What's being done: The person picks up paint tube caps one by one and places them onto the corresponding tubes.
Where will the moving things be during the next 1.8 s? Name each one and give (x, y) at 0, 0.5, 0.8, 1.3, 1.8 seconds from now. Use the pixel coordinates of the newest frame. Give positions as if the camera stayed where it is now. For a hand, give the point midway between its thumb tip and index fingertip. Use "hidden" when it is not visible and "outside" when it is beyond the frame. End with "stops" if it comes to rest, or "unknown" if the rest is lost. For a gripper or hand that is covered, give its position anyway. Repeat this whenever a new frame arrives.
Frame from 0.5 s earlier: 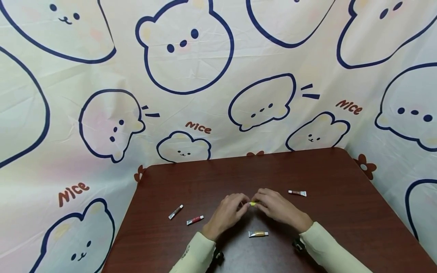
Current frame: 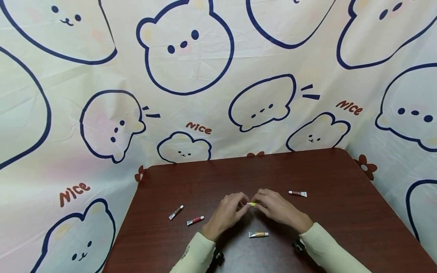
yellow paint tube with white cap: (253, 204) (254, 203) (253, 204) (255, 197) (258, 194)
left hand: (245, 205) (244, 206) (244, 206) (240, 202) (235, 202)
right hand: (249, 206) (248, 205) (249, 205) (251, 199) (254, 196)

